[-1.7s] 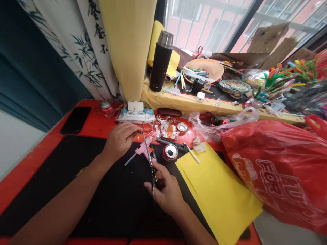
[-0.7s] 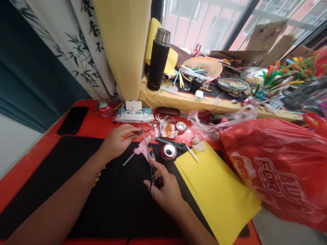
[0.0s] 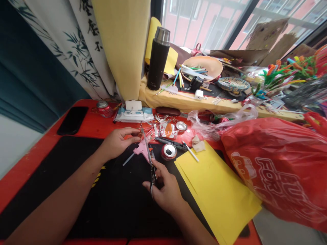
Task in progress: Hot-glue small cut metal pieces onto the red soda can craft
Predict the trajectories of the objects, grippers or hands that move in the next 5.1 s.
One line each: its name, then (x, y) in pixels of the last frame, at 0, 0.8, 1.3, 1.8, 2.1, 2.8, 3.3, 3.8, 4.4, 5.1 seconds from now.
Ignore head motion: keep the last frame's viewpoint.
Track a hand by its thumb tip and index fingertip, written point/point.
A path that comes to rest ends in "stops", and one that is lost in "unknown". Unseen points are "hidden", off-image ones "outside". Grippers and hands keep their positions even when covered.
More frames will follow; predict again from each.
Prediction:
small orange and silver metal strip: (141, 133) (142, 136) (143, 137) (142, 139) (141, 139) (141, 140) stops
left hand: (142, 138)/(141, 133) (144, 141)/(143, 139) (144, 141)/(144, 141) (145, 144)/(143, 144) (144, 143)/(143, 145) (143, 143)/(142, 145) (143, 143)/(141, 146) (141, 144)/(139, 147) (140, 143)/(139, 146) (141, 143)/(140, 144)

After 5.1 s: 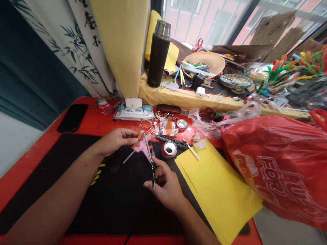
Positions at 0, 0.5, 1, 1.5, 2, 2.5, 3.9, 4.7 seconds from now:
small orange and silver metal strip: (139, 138) (138, 138) (136, 133) (136, 129) (136, 130) (134, 129) (133, 131) (133, 132)
left hand: (141, 141)/(140, 142) (140, 141)/(140, 142) (138, 136)/(138, 133) (138, 130)/(136, 128) (137, 129)/(137, 130) (134, 127)/(136, 129) (135, 129)/(136, 132) (136, 131)/(136, 133)

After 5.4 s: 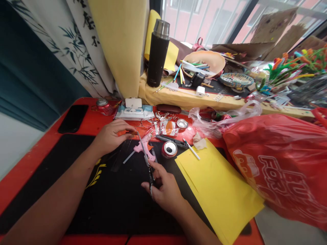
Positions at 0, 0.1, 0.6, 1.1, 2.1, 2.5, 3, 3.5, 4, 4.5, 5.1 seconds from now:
metal scissors: (149, 166) (149, 166) (149, 166) (150, 166) (126, 168) (120, 174) (117, 171) (114, 176) (115, 180) stops
small orange and silver metal strip: (132, 132) (132, 132) (133, 134) (132, 132) (128, 124) (130, 124) (132, 126) (134, 128) (144, 139) (153, 155) (151, 155)
left hand: (134, 133)/(136, 133) (134, 134)/(136, 133) (137, 138)/(136, 134) (136, 136)/(133, 131) (132, 131)/(131, 124) (131, 126)/(133, 121) (132, 126)/(135, 122) (134, 128)/(138, 125) (143, 139)/(149, 131) (151, 161)/(151, 153) (152, 161)/(156, 150)
right hand: (142, 186)/(145, 162) (142, 186)/(144, 162) (141, 187)/(145, 162) (142, 184)/(147, 161) (116, 184)/(124, 158) (110, 188)/(120, 159) (109, 195)/(112, 176) (104, 204)/(109, 184) (145, 157)/(145, 150) (151, 156)/(151, 160) (157, 154)/(160, 164)

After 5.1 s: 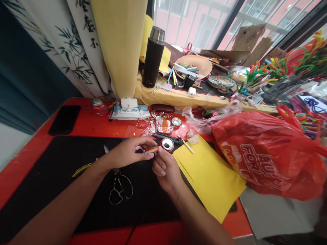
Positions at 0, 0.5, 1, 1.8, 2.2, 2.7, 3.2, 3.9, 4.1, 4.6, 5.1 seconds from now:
small orange and silver metal strip: (152, 150) (150, 150) (145, 138) (152, 142) stops
left hand: (153, 155)/(156, 146) (156, 151)/(157, 150) (150, 139)/(149, 138) (158, 145)/(155, 145) (158, 145)/(156, 144) (156, 146)/(155, 146) (157, 146)/(156, 145) stops
right hand: (159, 147)/(161, 158) (159, 146)/(156, 157) (178, 149)/(171, 153) (161, 152)/(166, 137) (160, 150)/(165, 137) (161, 151)/(166, 139) (162, 152)/(168, 139) stops

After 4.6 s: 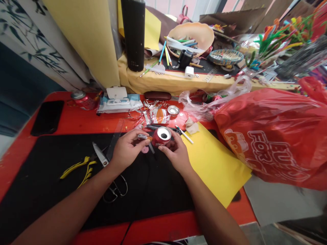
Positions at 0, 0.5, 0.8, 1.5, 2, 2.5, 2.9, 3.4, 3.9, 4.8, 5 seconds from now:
small orange and silver metal strip: (145, 137) (145, 137) (144, 137) (145, 138) (145, 144) (144, 157) (143, 155) (143, 153) (144, 143) (146, 137) (146, 136)
short red soda can craft: (161, 137) (162, 137) (162, 137) (161, 138) (163, 140) (164, 143) (164, 143) (164, 142) (164, 139) stops
left hand: (151, 140)/(148, 137) (151, 139)/(148, 137) (148, 138)/(148, 137) (149, 140)/(148, 138) (147, 143)/(149, 141) (143, 150)/(148, 149) (144, 150)/(148, 148) (147, 149)/(149, 146) (148, 143)/(149, 141) (154, 141)/(149, 139) (154, 141)/(150, 139)
right hand: (158, 146)/(164, 128) (158, 146)/(163, 128) (157, 146)/(163, 128) (158, 146)/(163, 129) (159, 149)/(166, 129) (162, 152)/(170, 130) (163, 153)/(170, 131) (163, 152)/(169, 130) (159, 149)/(166, 130) (159, 146)/(165, 130) (159, 146)/(165, 130)

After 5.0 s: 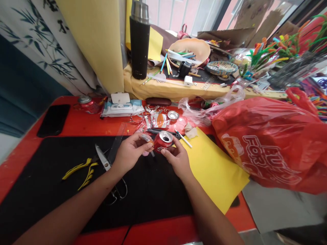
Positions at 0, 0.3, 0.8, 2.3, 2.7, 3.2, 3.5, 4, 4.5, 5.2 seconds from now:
metal scissors: (110, 172) (110, 172) (110, 172) (110, 172) (110, 172) (110, 179) (110, 178) (114, 184) (123, 181) (139, 156)
small orange and silver metal strip: (147, 139) (146, 138) (146, 137) (134, 130) (123, 124) (125, 125) (127, 124) (126, 124) (126, 124) (116, 118)
left hand: (155, 144)/(150, 142) (155, 144)/(150, 141) (155, 143)/(151, 142) (139, 133)/(138, 128) (128, 127)/(126, 123) (130, 127)/(129, 124) (132, 128)/(131, 126) (130, 126)/(129, 123) (129, 126)/(130, 122) (122, 119)/(120, 114)
right hand: (159, 149)/(165, 134) (159, 149)/(165, 134) (159, 148)/(164, 134) (168, 145)/(169, 137) (116, 197)/(119, 179) (109, 195)/(111, 184) (109, 196)/(109, 185) (110, 197)/(109, 179) (107, 194)/(119, 175) (130, 173)/(135, 162)

